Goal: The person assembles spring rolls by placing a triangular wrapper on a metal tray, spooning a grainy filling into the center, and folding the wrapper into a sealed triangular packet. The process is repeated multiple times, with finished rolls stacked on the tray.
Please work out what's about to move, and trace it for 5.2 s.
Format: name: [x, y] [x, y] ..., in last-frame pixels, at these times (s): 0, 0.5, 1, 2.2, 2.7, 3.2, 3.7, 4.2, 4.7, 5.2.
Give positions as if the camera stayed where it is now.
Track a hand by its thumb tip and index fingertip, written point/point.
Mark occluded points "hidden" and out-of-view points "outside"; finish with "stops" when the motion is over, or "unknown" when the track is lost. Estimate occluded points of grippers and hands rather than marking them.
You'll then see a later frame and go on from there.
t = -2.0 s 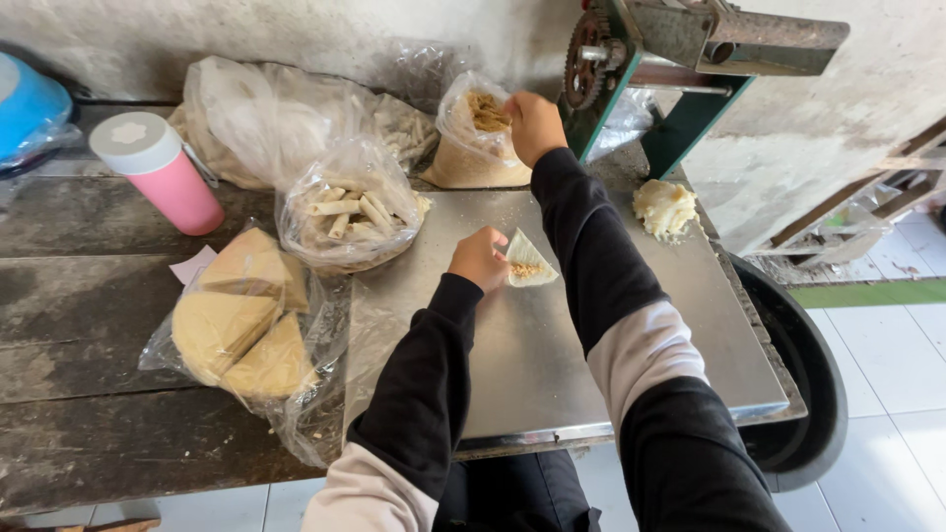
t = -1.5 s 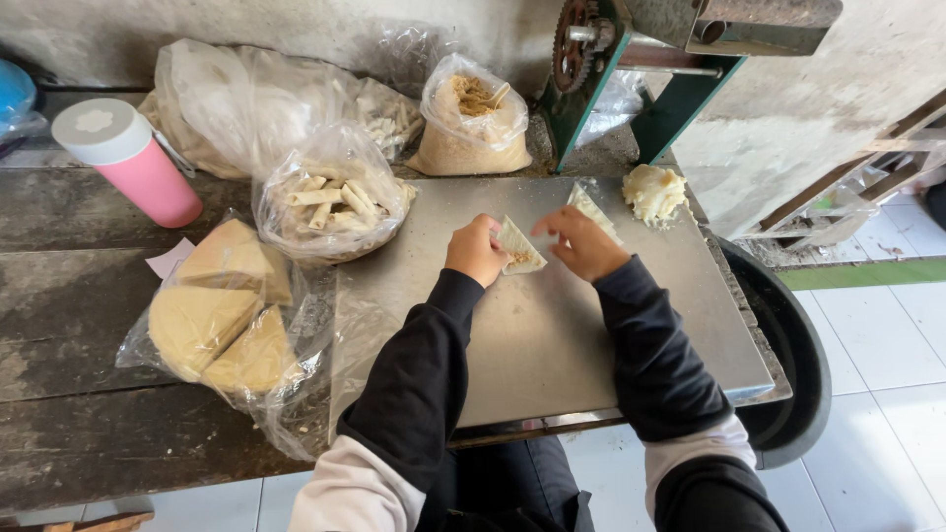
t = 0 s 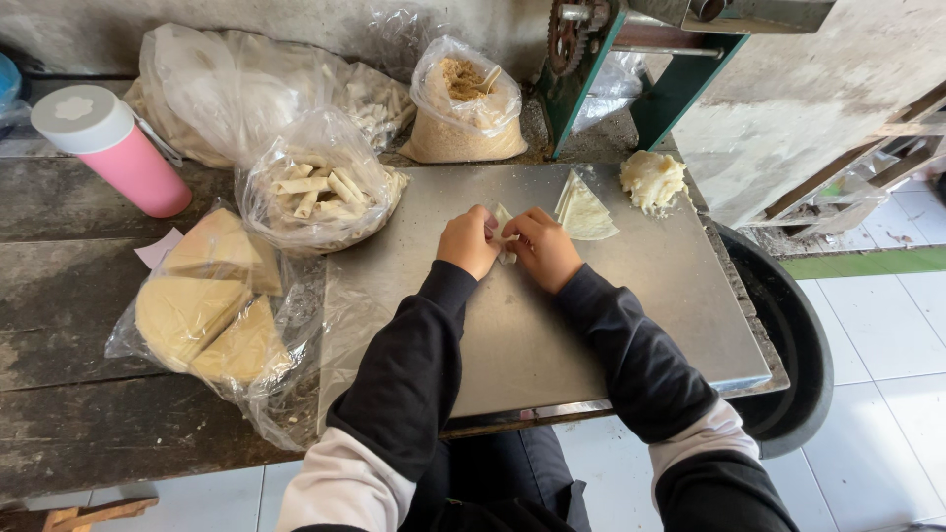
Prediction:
triangular spring roll wrapper: [504, 236] [503, 234] [502, 230] [504, 227] [501, 223] [502, 226] [500, 213] [476, 149] hidden hidden
left hand: [498, 242]/[492, 224] [501, 243]/[494, 237] [499, 236]/[493, 234] [497, 230]/[490, 231] [497, 224]/[493, 224] [488, 222]/[488, 218] [488, 222]/[497, 211] [476, 162]/[465, 161] [334, 180]/[309, 176] [560, 226]/[568, 227]
right hand: [511, 245]/[506, 236] [503, 263]/[507, 245] [504, 238]/[515, 231] [511, 228]/[517, 225] [508, 229]/[512, 222] [524, 234]/[507, 225] [520, 218]/[500, 194] [575, 207]/[555, 169] [585, 199]/[581, 187] [568, 250]/[577, 230]

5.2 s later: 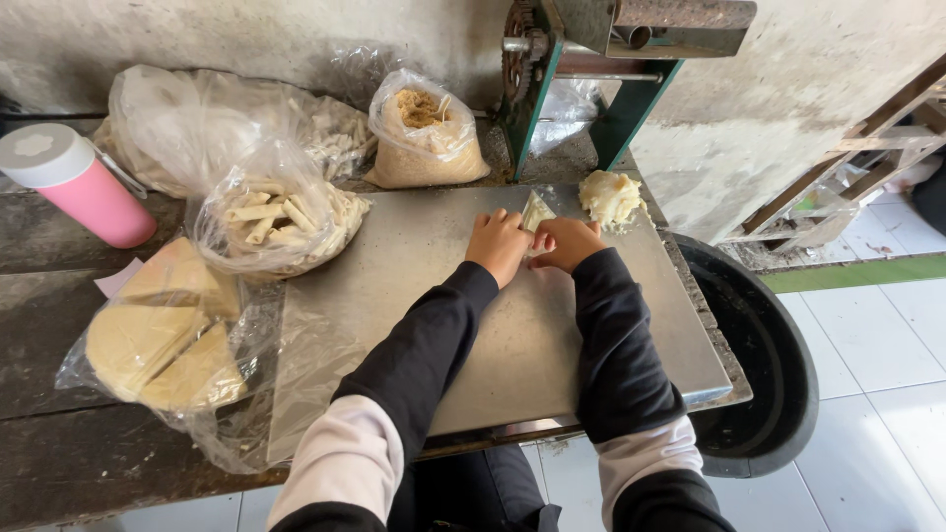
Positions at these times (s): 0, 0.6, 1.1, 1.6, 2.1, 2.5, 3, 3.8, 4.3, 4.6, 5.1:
triangular spring roll wrapper: [535, 222] [535, 228] [567, 203] [599, 187] [504, 212] [464, 255] [455, 253] stops
small translucent plastic spoon: [442, 111] [442, 111] [442, 111] [442, 111] [442, 111] [442, 111] [421, 102] [433, 110] [441, 100] [439, 101] [471, 184]
left hand: [519, 246]/[526, 247] [515, 244]/[525, 235] [521, 226]/[528, 216] [508, 217]/[522, 209] [421, 240]/[432, 228] [445, 249]/[433, 249] [449, 267]/[435, 260] [440, 256]/[436, 249] [441, 261]/[435, 248] [438, 261]/[433, 249] [428, 258]/[430, 251]
right hand: [531, 269]/[540, 249] [534, 249]/[546, 233] [577, 196]/[585, 195] [611, 171]/[610, 175] [496, 215]/[498, 211] [464, 241]/[468, 236] [421, 92]/[430, 93] [460, 84]/[448, 98] [470, 78]/[457, 90] [480, 82]/[464, 91] [520, 166]/[501, 174]

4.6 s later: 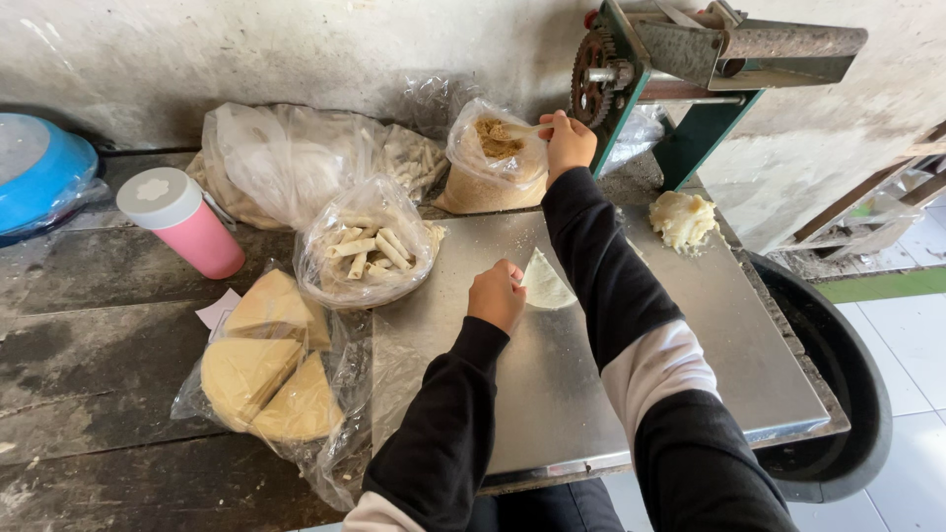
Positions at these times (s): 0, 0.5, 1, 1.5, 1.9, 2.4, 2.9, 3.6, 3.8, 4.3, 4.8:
small translucent plastic spoon: [517, 132] [559, 215] [552, 278] [551, 284] [553, 289] [562, 286] [556, 292] [528, 132] [506, 125] [518, 137] [518, 137]
left hand: [522, 290]/[517, 278] [512, 287]/[513, 280] [514, 289]/[513, 278] [515, 289]/[512, 277] [516, 288]/[512, 276] [516, 288]/[513, 276] [517, 285]/[511, 272] [512, 282]/[506, 259] [514, 282]/[508, 255] [530, 289]/[517, 260] [537, 292]/[524, 262]
right hand: [560, 111]/[543, 120] [610, 196]/[589, 204] [594, 260]/[578, 264] [591, 272]/[577, 276] [600, 284]/[589, 285] [610, 283]/[598, 284] [595, 288]/[583, 288] [553, 114]/[545, 121] [513, 119]/[518, 119] [590, 306]/[575, 298] [587, 299]/[573, 290]

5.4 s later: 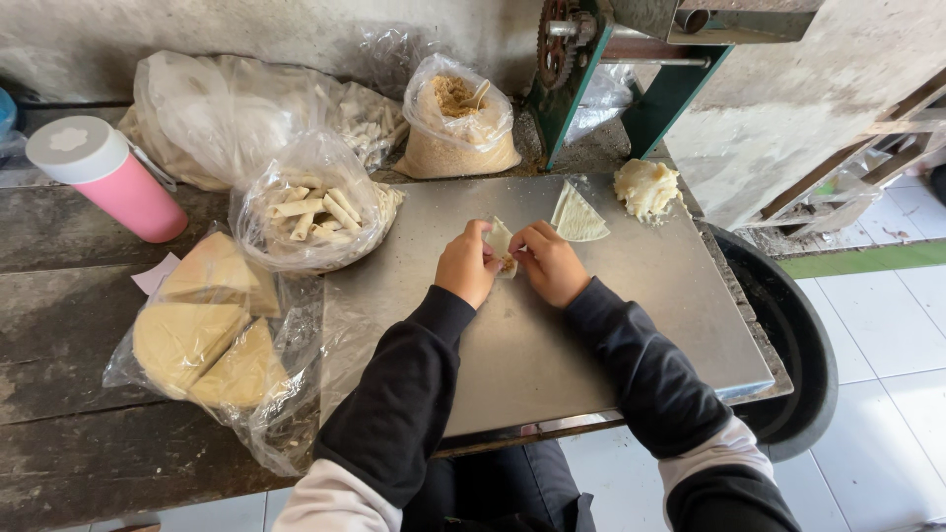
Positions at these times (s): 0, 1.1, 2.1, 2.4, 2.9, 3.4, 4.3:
left hand: [498, 260]/[488, 229] [496, 276]/[496, 267] [493, 253]/[490, 251] [495, 255]/[490, 252] [499, 250]/[492, 247] [496, 258]/[494, 256] [493, 245]/[492, 245]

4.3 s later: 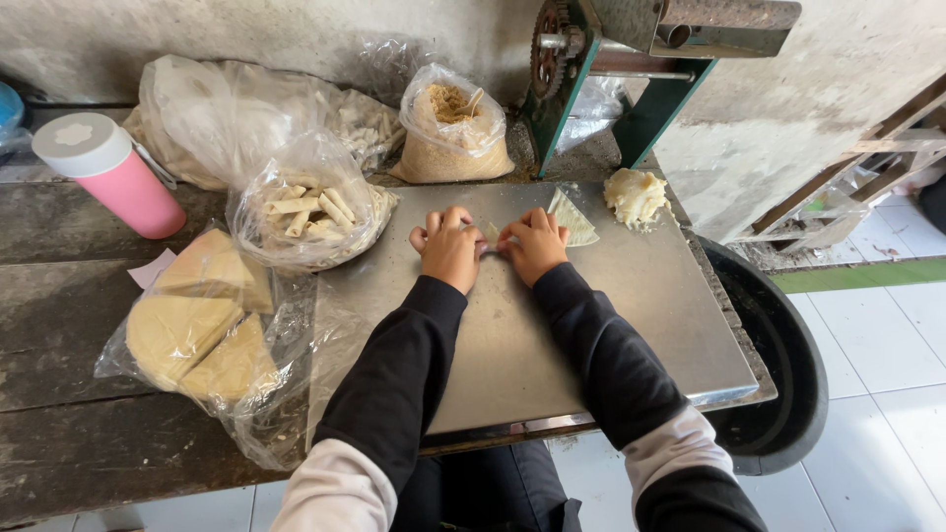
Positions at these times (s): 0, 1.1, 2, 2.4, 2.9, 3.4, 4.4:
triangular spring roll wrapper: [492, 244] [494, 252] [495, 234] [407, 169] hidden hidden hidden
triangular spring roll wrapper: hidden hidden hidden hidden [557, 216] [574, 212] [493, 254]
left hand: [484, 248]/[482, 247] [483, 254]/[487, 251] [486, 246]/[485, 236] [407, 194]/[396, 194] [467, 222]/[471, 207] [530, 212]/[532, 211] [471, 254]/[464, 238]
right hand: [500, 249]/[503, 241] [502, 244]/[498, 239] [536, 236]/[511, 188] [556, 217]/[539, 182] [551, 239]/[555, 222] [590, 197]/[594, 196] [482, 104]/[499, 88]

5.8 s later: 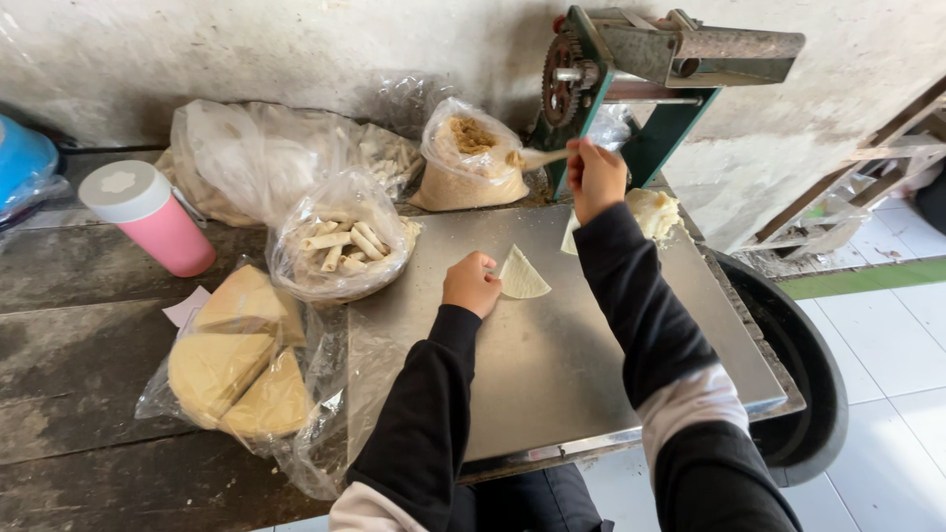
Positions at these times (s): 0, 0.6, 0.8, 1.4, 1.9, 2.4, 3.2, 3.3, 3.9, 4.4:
small translucent plastic spoon: [538, 158] [535, 262] [532, 266] [535, 277] [554, 247] [496, 142] stops
right hand: [587, 140]/[571, 148] [566, 238]/[554, 248] [560, 247]/[551, 255] [571, 269]/[564, 273] [597, 229]/[582, 235] [519, 125]/[531, 106] [542, 284]/[549, 283] [539, 279]/[548, 279] [523, 284]/[518, 281] [517, 288]/[518, 278]

